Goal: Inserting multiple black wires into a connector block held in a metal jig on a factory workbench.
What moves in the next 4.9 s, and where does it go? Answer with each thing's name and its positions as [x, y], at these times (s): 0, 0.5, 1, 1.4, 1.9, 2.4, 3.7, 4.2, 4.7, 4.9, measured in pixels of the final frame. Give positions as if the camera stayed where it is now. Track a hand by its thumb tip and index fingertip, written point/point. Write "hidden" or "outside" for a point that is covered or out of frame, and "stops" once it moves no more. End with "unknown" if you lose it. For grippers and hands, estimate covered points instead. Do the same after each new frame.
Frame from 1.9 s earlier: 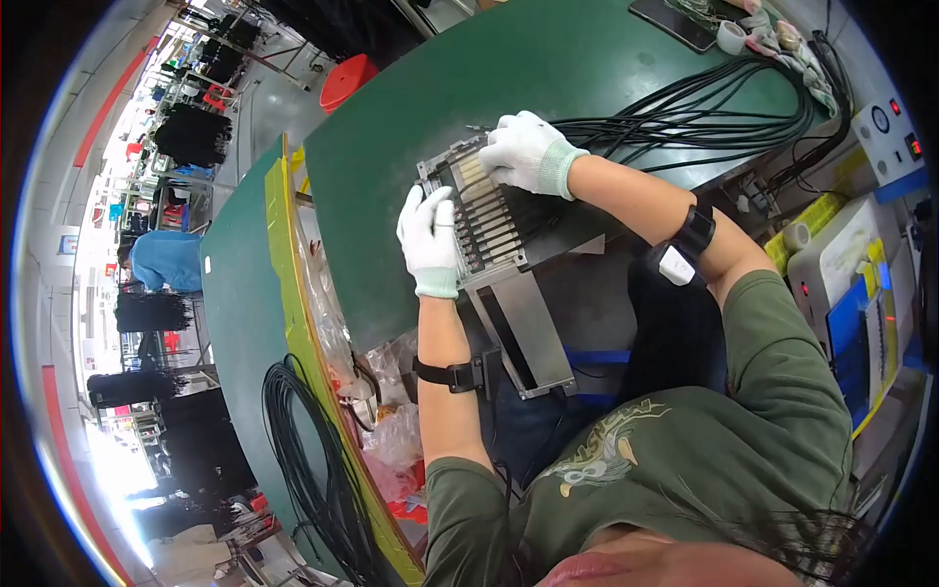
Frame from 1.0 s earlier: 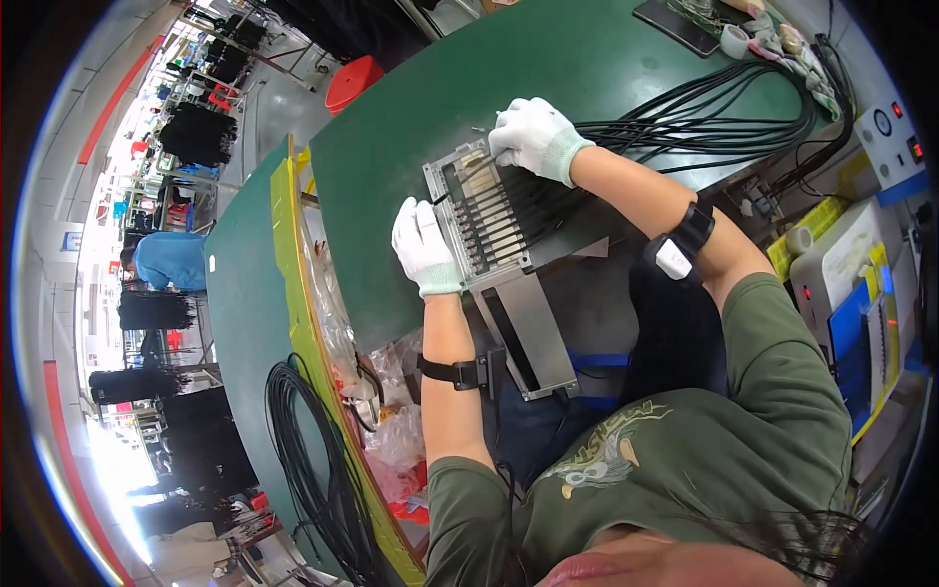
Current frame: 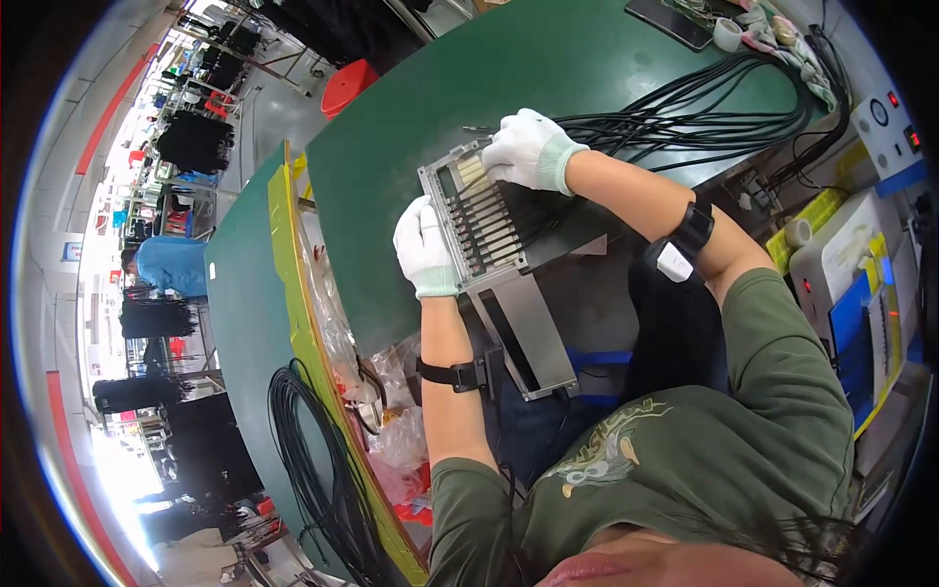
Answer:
left hand: [425, 209]/[430, 201] [437, 206]/[435, 194] [483, 209]/[470, 183] [439, 199]/[433, 196] [415, 203]/[415, 198] [416, 202]/[421, 193] [482, 203]/[465, 181] [477, 201]/[465, 182] [447, 197]/[444, 196] [446, 197]/[444, 197]
right hand: [495, 170]/[499, 167] [488, 170]/[493, 166] [499, 138]/[505, 133] [484, 170]/[487, 164] [479, 175]/[481, 170] [487, 160]/[494, 159] [487, 138]/[493, 132] [490, 135]/[496, 129] [461, 188]/[464, 178] [461, 193]/[467, 185]

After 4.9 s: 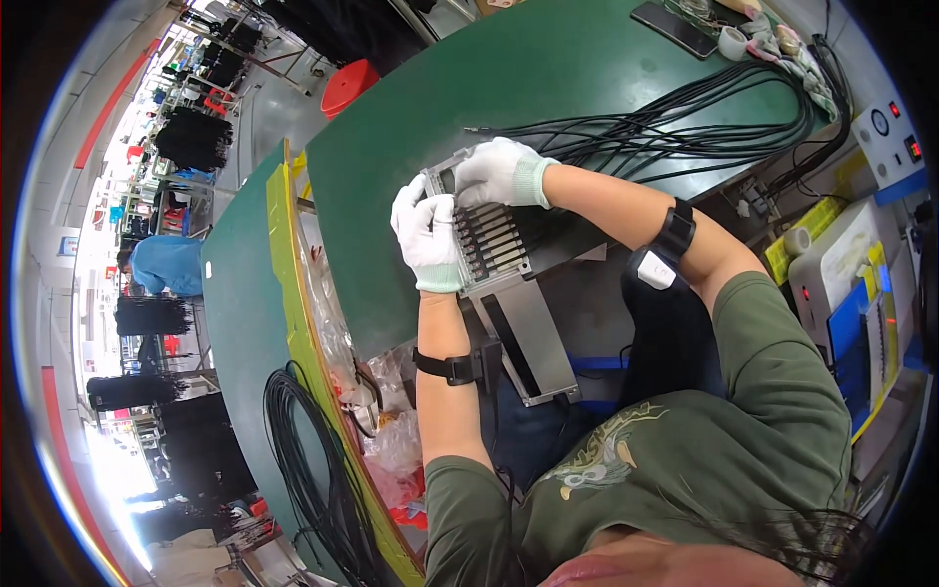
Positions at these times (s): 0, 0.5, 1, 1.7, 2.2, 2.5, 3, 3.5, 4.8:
left hand: [449, 200]/[447, 201] [446, 201]/[444, 198] [433, 201]/[437, 202] [417, 200]/[416, 194] [422, 200]/[424, 190] [429, 198]/[432, 189] [484, 202]/[467, 176] [461, 199]/[451, 183] [414, 196]/[411, 184]
right hand: [464, 197]/[470, 189] [461, 199]/[468, 195] [467, 180]/[468, 173] [492, 156]/[493, 151] [497, 157]/[499, 153] [501, 159]/[503, 156] [492, 143]/[496, 140] [480, 153]/[482, 144] [480, 169]/[477, 165]

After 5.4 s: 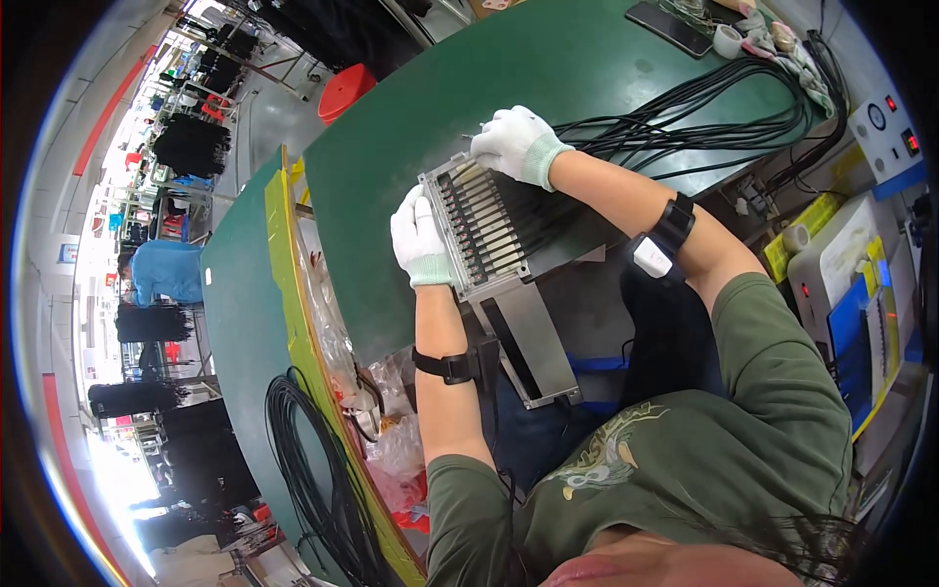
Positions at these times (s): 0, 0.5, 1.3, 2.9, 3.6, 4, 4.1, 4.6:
metal jig with hinged lid: [475, 225] [475, 225] [475, 225] [475, 225] [475, 225] [473, 248] [465, 249] [469, 230]
left hand: [419, 198]/[423, 187] [449, 194]/[448, 181] [452, 177]/[452, 177] [414, 201]/[414, 186] [442, 245]/[432, 227] [440, 271]/[436, 252] [432, 272]/[429, 253] [423, 269]/[420, 250]
right hand: [482, 160]/[483, 155] [510, 157]/[502, 159] [499, 122]/[491, 118] [480, 161]/[476, 164] [519, 270]/[476, 277] [539, 339]/[506, 354] [527, 335]/[491, 339] [488, 224]/[471, 182]

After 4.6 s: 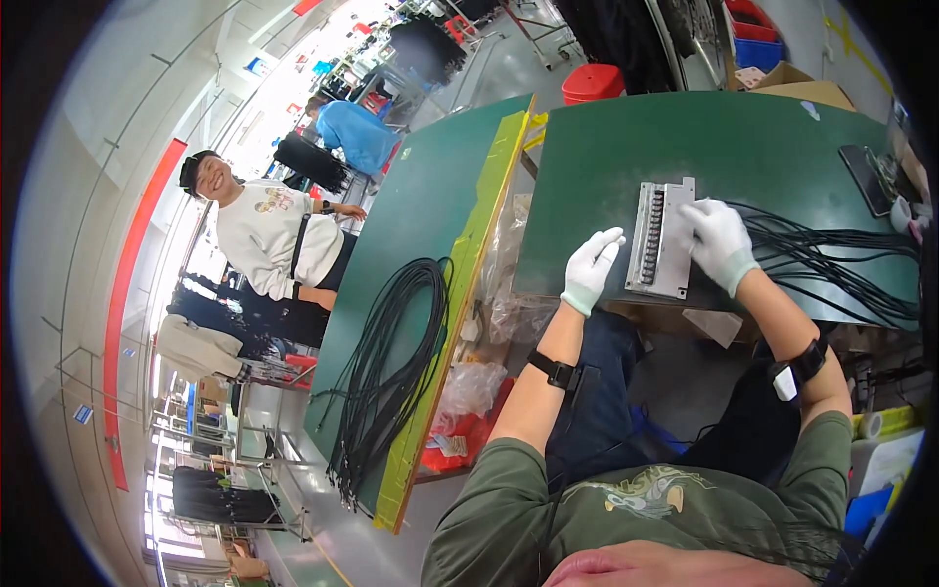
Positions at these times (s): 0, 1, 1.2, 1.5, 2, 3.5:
left hand: [612, 244]/[617, 230] [623, 246]/[626, 232] [629, 244]/[632, 232] [637, 245]/[634, 229] [612, 230]/[609, 217] [704, 450]/[750, 417]
right hand: [678, 243]/[683, 206] [640, 257]/[652, 208] [643, 294]/[649, 238] [650, 341]/[646, 282] [697, 385]/[697, 365] unknown

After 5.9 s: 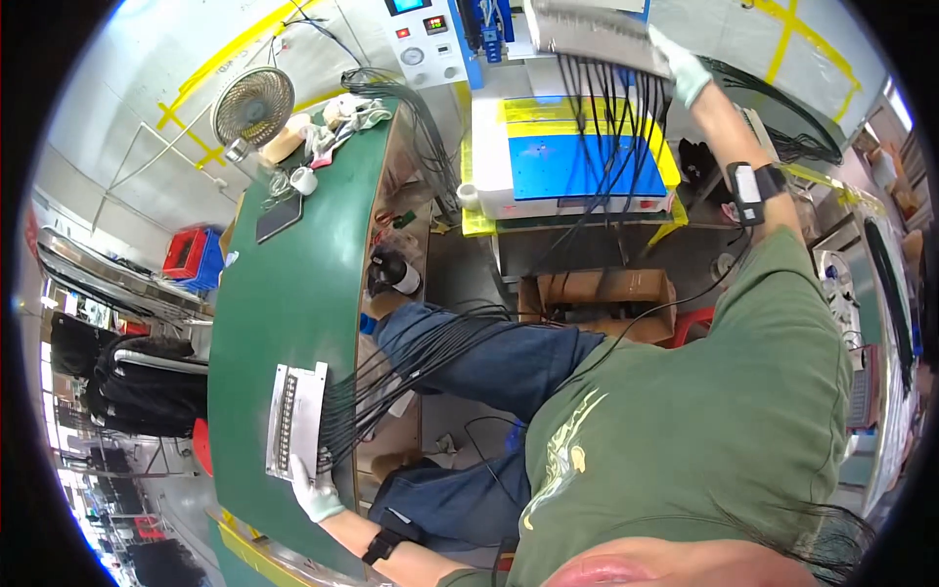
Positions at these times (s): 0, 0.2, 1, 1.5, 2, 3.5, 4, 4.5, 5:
metal jig with hinged lid: [594, 35] [572, 102] [567, 133] [568, 134] [565, 135] [556, 117] hidden hidden hidden
metal jig with hinged lid: [298, 421] [303, 437] [301, 437] [302, 433] [303, 434] [307, 436] [314, 422] [320, 418] [323, 417]
bundle of black wires: [613, 139] [601, 180] [599, 212] [598, 208] [594, 210] [579, 182] hidden hidden hidden
bundle of black wires: [414, 364] [413, 375] [423, 371] [427, 366] [430, 364] [409, 371] [372, 396] [362, 406] [363, 412]
left hand: [291, 458]/[288, 444] [300, 474]/[299, 461] [298, 477]/[299, 464] [297, 474]/[298, 461] [297, 473]/[299, 460] [310, 472]/[300, 462] [336, 454]/[312, 456] [347, 451]/[320, 469] [345, 451]/[323, 469]
right hand: [648, 37]/[633, 42] [609, 82]/[611, 94] [592, 112]/[609, 120] [602, 110]/[615, 119] [609, 100]/[616, 113] [660, 168]/[646, 139] [369, 240]/[363, 240] [316, 361]/[332, 348] [319, 358]/[333, 344]

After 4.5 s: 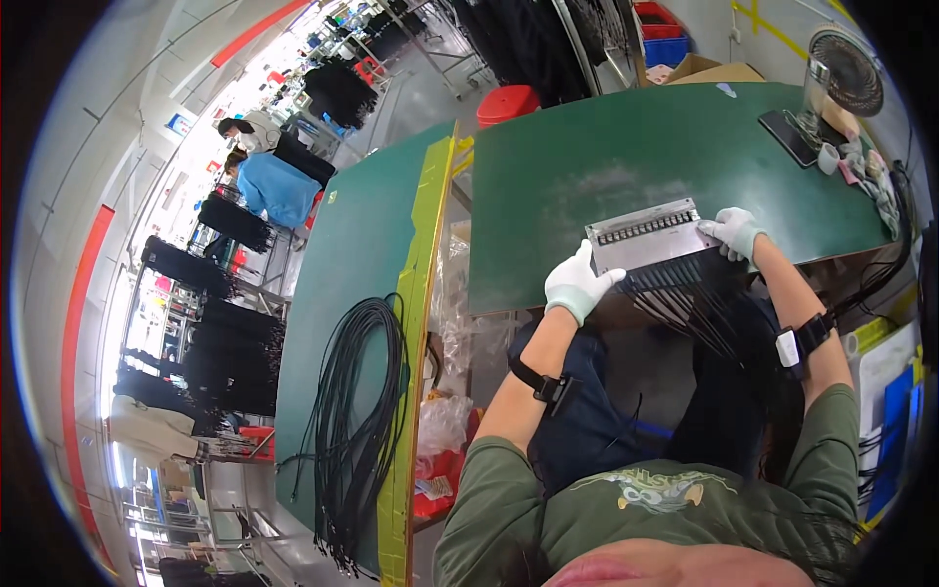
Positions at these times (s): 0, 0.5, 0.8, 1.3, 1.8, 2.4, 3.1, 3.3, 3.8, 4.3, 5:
metal jig with hinged lid: [648, 238] [646, 240] [647, 240] [648, 237] [629, 244] [643, 241] stops
bundle of black wires: [695, 304] [689, 305] [690, 306] [687, 306] [687, 306] [687, 306] [687, 306] [687, 306] [687, 306] [691, 308] [646, 300]
left hand: [623, 275]/[585, 240] [623, 274]/[588, 245] [623, 273]/[589, 244] [623, 276]/[592, 236] [525, 265]/[518, 237] [485, 287]/[464, 276] [618, 281]/[593, 228] stops
right hand: [703, 224]/[718, 239] [705, 226]/[721, 240] [706, 226]/[722, 239] [708, 191]/[715, 206] [604, 277]/[588, 247] [746, 211]/[740, 210] [742, 217]/[736, 216] [742, 218]/[735, 217] [740, 221]/[733, 224] [715, 282]/[718, 290] [649, 300]/[637, 304]

